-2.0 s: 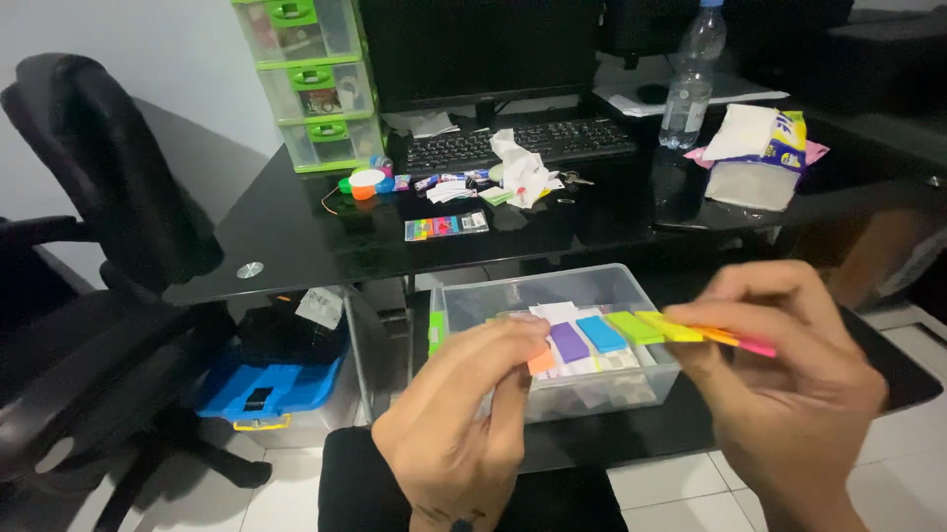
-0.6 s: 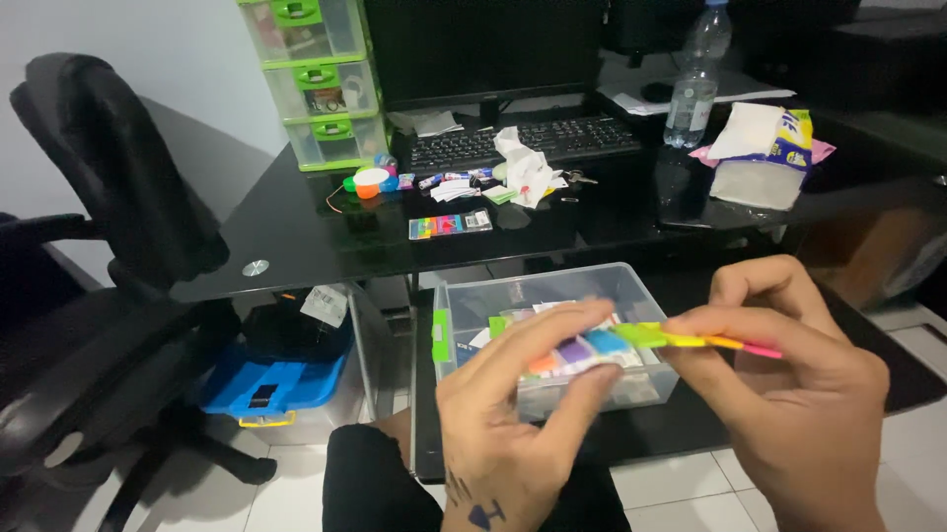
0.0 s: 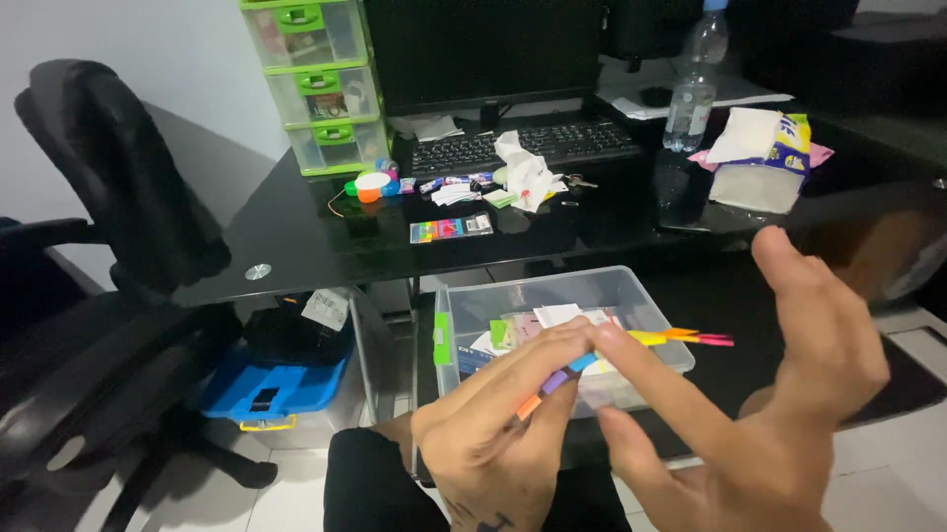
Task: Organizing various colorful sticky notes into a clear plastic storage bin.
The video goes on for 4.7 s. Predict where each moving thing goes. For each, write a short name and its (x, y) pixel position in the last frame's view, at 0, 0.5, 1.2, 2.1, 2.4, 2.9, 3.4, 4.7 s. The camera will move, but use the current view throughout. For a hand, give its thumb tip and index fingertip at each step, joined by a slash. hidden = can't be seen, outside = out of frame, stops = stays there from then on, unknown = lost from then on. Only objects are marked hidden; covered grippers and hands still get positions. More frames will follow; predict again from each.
strip of wide multicolored sticky tabs: (614, 347) (617, 340) (547, 314) (557, 337) (572, 363) (566, 363) (561, 333) (630, 344)
left hand: (573, 382)/(573, 330) (587, 371)/(578, 338) (547, 340)/(574, 327) (585, 382)/(530, 289) (619, 408)/(571, 311) (603, 410)/(556, 305) (593, 355)/(551, 284) (611, 373)/(605, 320)
right hand: (603, 400)/(608, 337) (684, 356)/(700, 303) (598, 396)/(593, 351) (640, 367)/(645, 297) (638, 392)/(632, 325) (685, 335)/(657, 323) (569, 490)/(555, 351) (619, 360)/(606, 335)

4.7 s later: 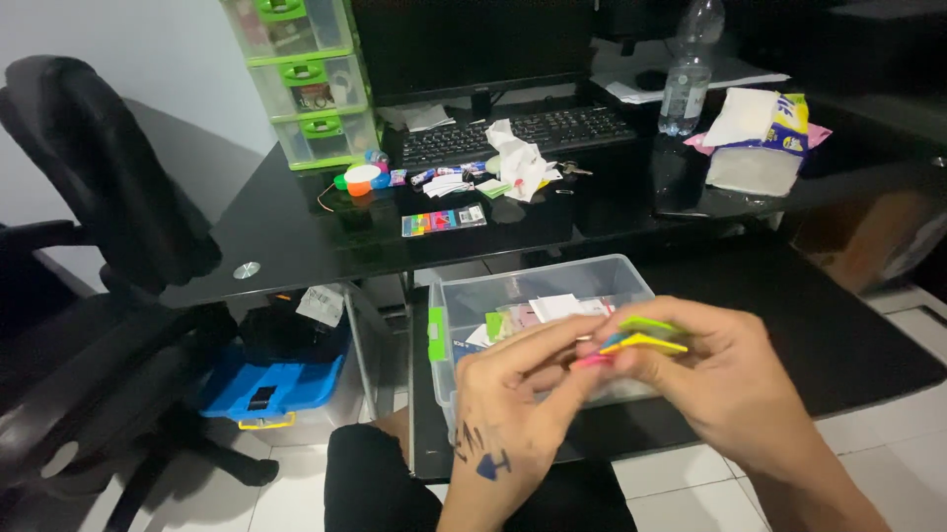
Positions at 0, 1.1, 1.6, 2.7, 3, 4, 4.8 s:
strip of wide multicolored sticky tabs: (629, 341) (580, 331) (595, 327) (574, 320) (590, 337) (552, 337) (575, 342)
lime green sticky tab: hidden hidden hidden hidden (583, 354) (553, 331) (580, 339)
left hand: (609, 373)/(602, 317) (555, 341)/(556, 309) (570, 345)/(567, 324) (578, 368)/(551, 278) (573, 362)/(552, 330) (548, 350)/(527, 292) (561, 349)/(561, 315)
right hand: (618, 357)/(603, 331) (604, 352)/(586, 314) (605, 332)/(598, 310) (610, 316)/(604, 294) (631, 305)/(619, 288) (573, 364)/(571, 308) (589, 345)/(583, 317)

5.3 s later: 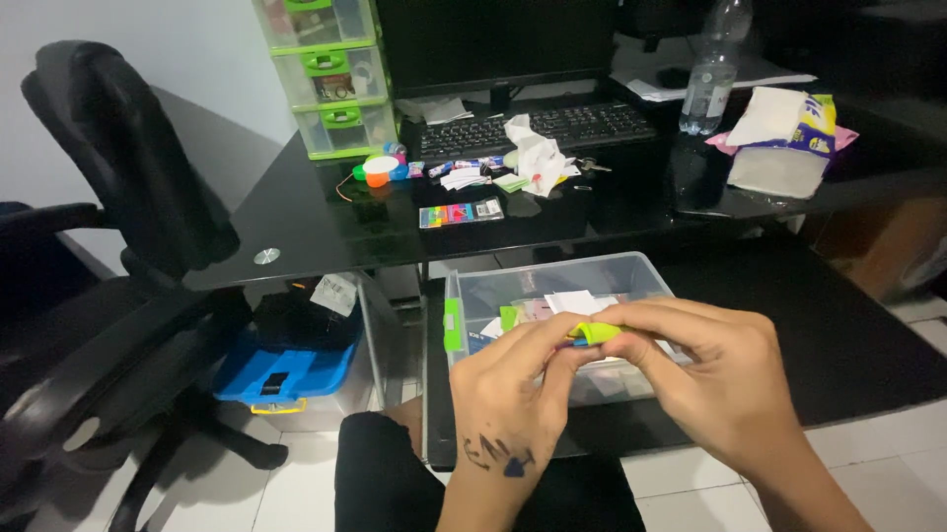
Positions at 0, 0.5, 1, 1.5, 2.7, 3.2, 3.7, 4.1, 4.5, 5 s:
strip of wide multicolored sticky tabs: (592, 335) (599, 325) (568, 355) (522, 332) (568, 338) (568, 335) (564, 322) (567, 322) (577, 327) (576, 327)
lime green sticky tab: (596, 332) (585, 433) hidden hidden (616, 365) (640, 338) (701, 271) (682, 321) (643, 331) (645, 359)
left hand: (588, 346)/(582, 312) (567, 339)/(563, 318) (552, 345)/(549, 334) (502, 325)/(509, 312) (541, 340)/(543, 319) (540, 337)/(544, 317) (529, 326)/(539, 312) (538, 328)/(545, 314) (549, 330)/(555, 316) (546, 331)/(551, 316)
right hand: (611, 337)/(604, 309) (671, 286)/(602, 292) (596, 341)/(580, 350) outside (635, 363)/(620, 320) (667, 328)/(647, 303) (751, 265)/(712, 264) (705, 293)/(683, 306) (627, 348)/(619, 311) (633, 361)/(619, 346)

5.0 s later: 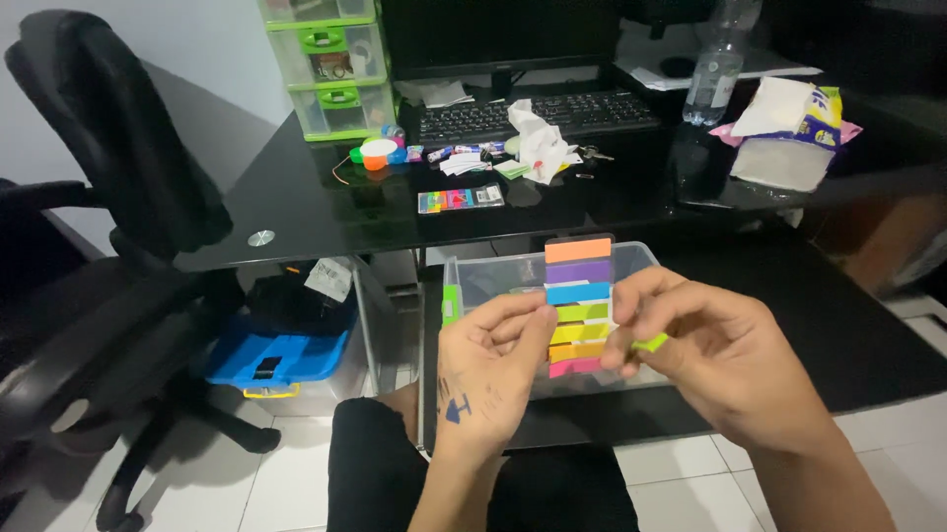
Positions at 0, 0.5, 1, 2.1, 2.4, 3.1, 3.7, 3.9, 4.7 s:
strip of wide multicolored sticky tabs: (579, 310) (586, 311) (600, 316) (602, 315) (604, 311) (594, 328) (584, 324) (585, 326) (569, 337)
lime green sticky tab: (651, 341) (607, 323) (605, 322) (612, 321) (614, 318) (591, 327) (587, 326) (586, 326) (569, 339)
left hand: (548, 314)/(554, 299) (555, 322)/(562, 299) (567, 329)/(584, 304) (572, 331)/(586, 306) (575, 328)/(590, 301) (564, 336)/(567, 311) (558, 332)/(563, 316) (559, 330)/(562, 313) (552, 338)/(550, 312)
right hand: (638, 344)/(624, 329) (618, 328)/(612, 283) (624, 321)/(644, 286) (617, 317)/(652, 295) (619, 316)/(657, 297) (611, 327)/(606, 322) (618, 324)/(602, 325) (610, 318)/(601, 319) (592, 332)/(590, 310)

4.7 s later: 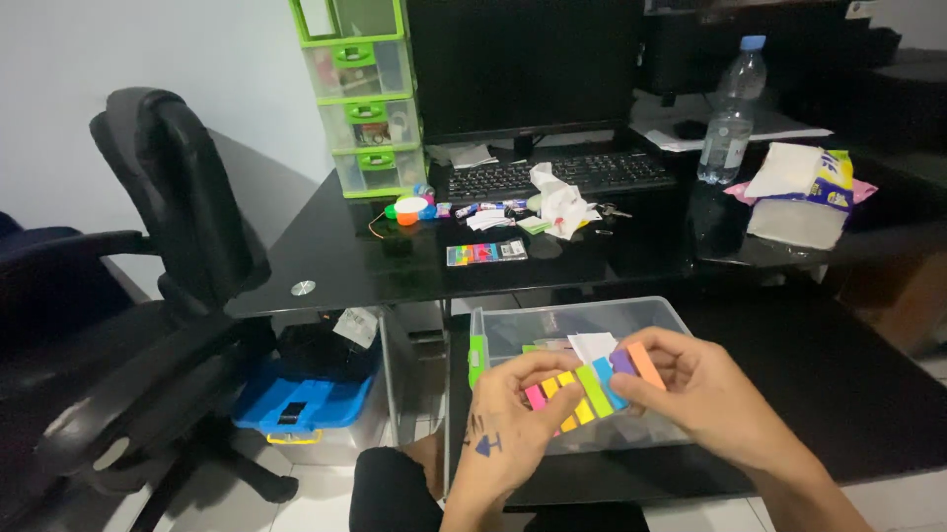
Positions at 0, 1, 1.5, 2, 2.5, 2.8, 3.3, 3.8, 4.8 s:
strip of wide multicolored sticky tabs: (593, 389) (588, 263) stops
sheet of narrow neon index flags: (478, 253) (519, 289) (576, 401) (552, 380) (523, 372) (477, 346) (567, 336) (510, 349) (540, 351)
clear plastic sleeve with barcode: (488, 253) (522, 278) (585, 397) (563, 380) (535, 373) (496, 347) (595, 351) (537, 364) (552, 367)
left hand: (577, 389)/(575, 363) (525, 294)/(522, 279) (576, 414)/(568, 378) (508, 360)/(513, 346) (473, 365)/(482, 343) (428, 355)/(435, 358) (532, 382)/(519, 329) (523, 354)/(546, 341) (550, 368)/(561, 357)
right hand: (616, 384)/(614, 363) (597, 265)/(594, 263) (622, 382)/(612, 370) (638, 380)/(622, 359) (630, 387)/(630, 347) (624, 387)/(629, 373) (600, 379)/(614, 320) (603, 382)/(603, 310) (601, 386)/(584, 373)

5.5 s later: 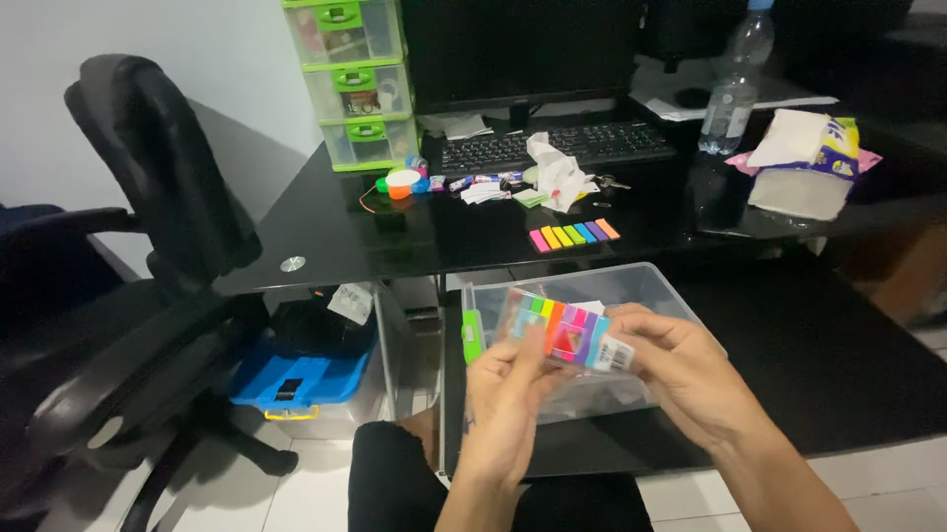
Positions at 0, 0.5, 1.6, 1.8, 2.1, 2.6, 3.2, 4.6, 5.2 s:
sheet of narrow neon index flags: (565, 330) (603, 310) (566, 331) (563, 327) (563, 328) (563, 325) (550, 321) (685, 460) (683, 469)
clear plastic sleeve with barcode: (564, 338) (460, 244) (462, 224) stops
left hand: (535, 333)/(566, 342) (439, 235)/(440, 233) (547, 345)/(552, 320) (544, 345)/(547, 317) (545, 348)/(548, 323) (548, 352)/(545, 313) (524, 352)/(521, 315) (629, 502)/(656, 454) (630, 502)/(646, 449)
right hand: (615, 341)/(601, 340) (656, 317)/(644, 322) (607, 336)/(607, 322) (603, 361)/(583, 310) (610, 368)/(584, 316) (595, 366)/(602, 295) (573, 400)/(551, 350) (702, 498)/(722, 497) (721, 531)/(726, 521)

